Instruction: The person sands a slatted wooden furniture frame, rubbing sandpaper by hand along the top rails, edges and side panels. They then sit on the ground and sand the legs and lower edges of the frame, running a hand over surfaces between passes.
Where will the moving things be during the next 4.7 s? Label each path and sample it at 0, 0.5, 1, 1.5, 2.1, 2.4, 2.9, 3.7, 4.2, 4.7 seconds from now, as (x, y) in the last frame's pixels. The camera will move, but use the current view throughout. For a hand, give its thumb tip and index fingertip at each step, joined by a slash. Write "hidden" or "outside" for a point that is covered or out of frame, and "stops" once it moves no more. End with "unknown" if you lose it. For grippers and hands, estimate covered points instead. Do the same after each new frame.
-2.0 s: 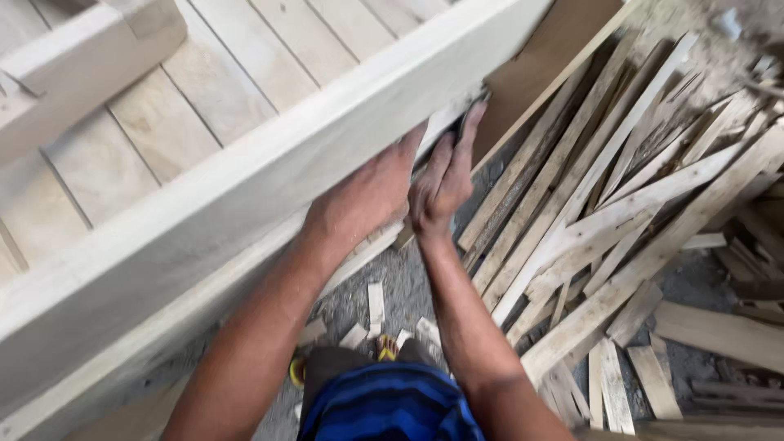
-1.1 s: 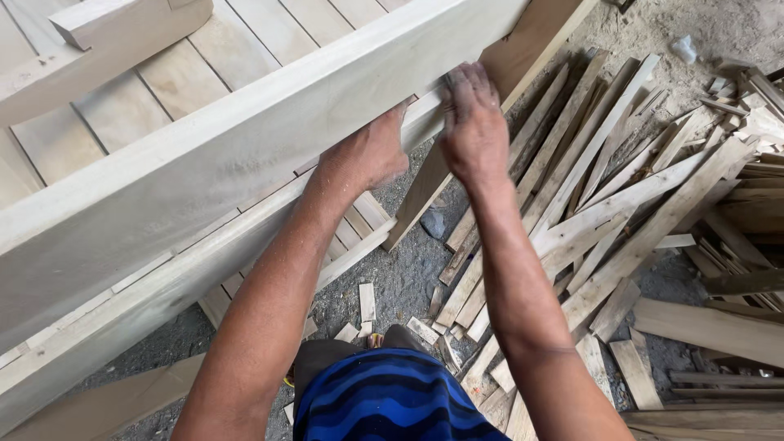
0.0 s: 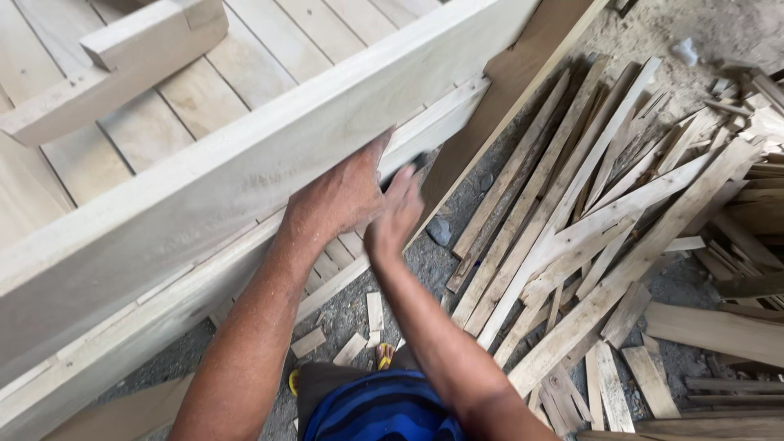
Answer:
dark sandpaper piece: (414, 165) (440, 181) (402, 183) (416, 176) (418, 174) (411, 182) (421, 171) (408, 182) (398, 192) (418, 176)
right hand: (413, 157)/(397, 157) (459, 178)/(453, 169) (435, 158)/(411, 149) (432, 156)/(412, 152) (437, 154)/(416, 149) (436, 153)/(412, 158) (442, 154)/(413, 153) (440, 153)/(417, 150) (436, 156)/(412, 162) (439, 161)/(416, 171)

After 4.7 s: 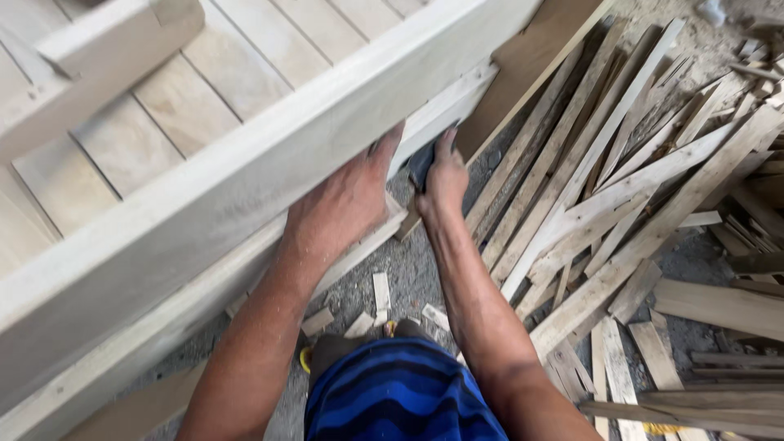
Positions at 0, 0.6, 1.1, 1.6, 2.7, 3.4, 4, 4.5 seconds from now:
dark sandpaper piece: (421, 163) (407, 176) (396, 181) (425, 149) (351, 185) (306, 212) (334, 175) (127, 332)
left hand: (376, 193)/(393, 114) (368, 190)/(391, 110) (367, 183)/(392, 104) (368, 181)/(391, 110) (309, 197)/(294, 156) (186, 303)/(134, 272) (172, 331)/(89, 321) (128, 342)/(64, 333)
right hand: (443, 146)/(419, 156) (433, 148)/(412, 160) (440, 132)/(421, 135) (442, 133)/(415, 139) (355, 174)/(346, 174) (296, 200)/(309, 200) (324, 159)/(335, 161) (151, 312)/(109, 306)

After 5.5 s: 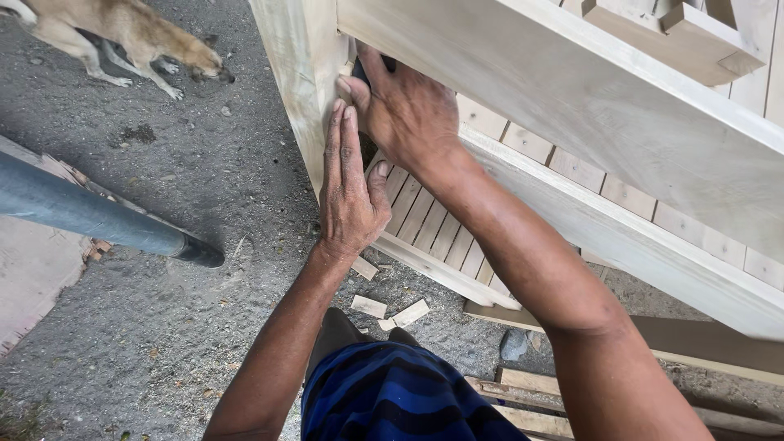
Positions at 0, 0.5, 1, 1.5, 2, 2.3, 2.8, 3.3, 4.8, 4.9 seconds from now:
dark sandpaper piece: (365, 67) (662, 227) (540, 159) (370, 68) (459, 127) (510, 160) hidden hidden hidden hidden
left hand: (385, 161)/(346, 111) (617, 281)/(674, 260) (513, 221)/(543, 186) (396, 169)/(373, 97) (490, 214)/(486, 166) (480, 222)/(481, 169) (463, 208)/(444, 150) (466, 211)/(446, 152) (439, 195)/(404, 130) (485, 215)/(461, 155)
right hand: (337, 85)/(357, 20) (666, 253)/(682, 214) (548, 187)/(560, 143) (380, 93)/(385, 42) (486, 154)/(501, 107) (493, 164)/(484, 115) (452, 142)/(437, 90) (452, 139)/(439, 96) (402, 126)/(394, 69) (466, 158)/(469, 105)

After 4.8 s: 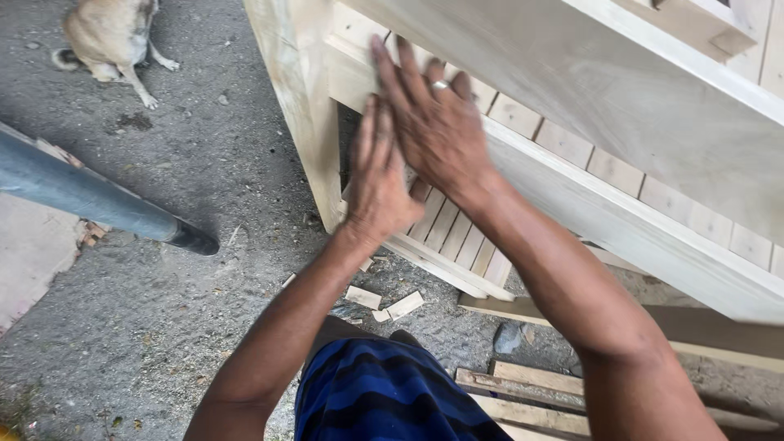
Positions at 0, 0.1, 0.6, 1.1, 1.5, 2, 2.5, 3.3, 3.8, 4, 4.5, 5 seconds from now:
dark sandpaper piece: hidden hidden hidden hidden hidden (464, 117) (440, 118) (413, 135) (467, 159) (409, 125) (391, 120) hidden
left hand: (429, 177)/(394, 108) (475, 197)/(451, 135) (510, 215)/(515, 167) (406, 162)/(364, 93) (565, 258)/(562, 192) (443, 181)/(410, 128) (449, 134)/(439, 127) (438, 138)/(410, 140) (473, 144)/(415, 140) (436, 129)/(390, 139) (364, 99)/(335, 110) outside
right hand: (392, 104)/(383, 42) (456, 139)/(459, 83) (524, 163)/(539, 112) (371, 88)/(367, 34) (576, 193)/(600, 151) (462, 160)/(462, 89) (474, 146)/(469, 122) (491, 140)/(514, 94) (496, 137)/(510, 92) (501, 136)/(512, 97) (509, 127)/(513, 102) (392, 118)/(408, 72)

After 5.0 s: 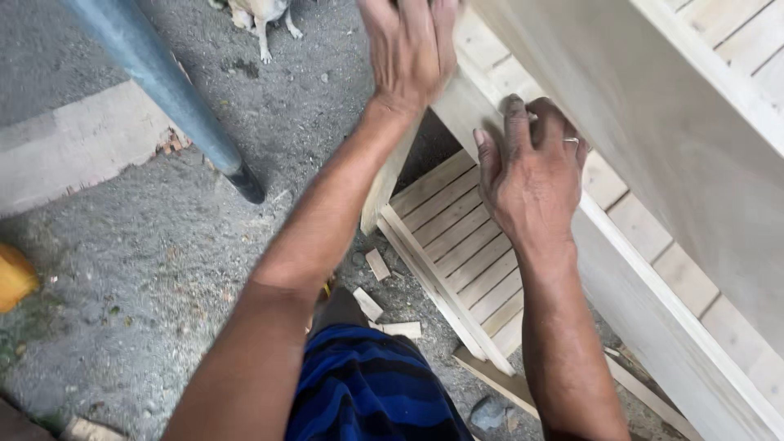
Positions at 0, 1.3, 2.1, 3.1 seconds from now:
dark sandpaper piece: hidden (445, 124) (480, 85) (441, 77)
left hand: (447, 2)/outside (444, 94)/(450, 111) outside outside
right hand: (478, 140)/(510, 105) (413, 150)/(471, 80) (450, 84)/(516, 89) (432, 87)/(475, 60)

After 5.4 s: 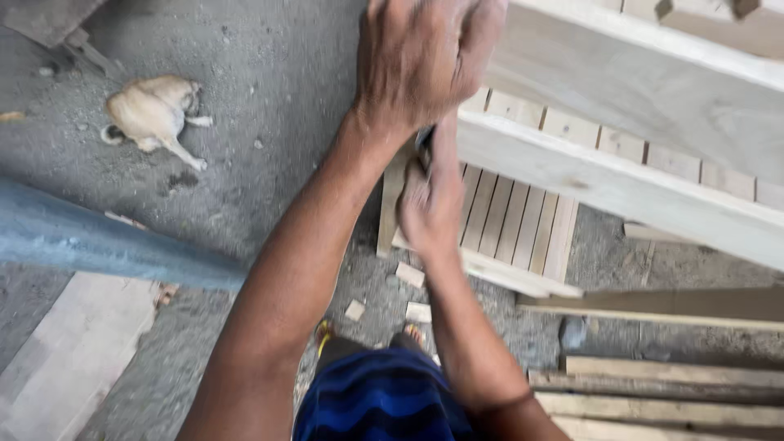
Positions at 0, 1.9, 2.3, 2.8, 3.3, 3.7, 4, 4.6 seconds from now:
dark sandpaper piece: (425, 140) (457, 52) (425, 49) (415, 46) (406, 109) (408, 91) (452, 14) hidden
left hand: outside outside (427, 85)/(403, 25) (409, 100)/(354, 57) (417, 129)/(363, 78) (446, 87)/(357, 26) (418, 36)/outside (404, 65)/(381, 27)
right hand: (417, 167)/(440, 98) (407, 118)/(450, 67) (379, 107)/(416, 61) (380, 106)/(396, 65) (415, 155)/(416, 118) (416, 99)/(450, 62) outside (481, 5)/outside

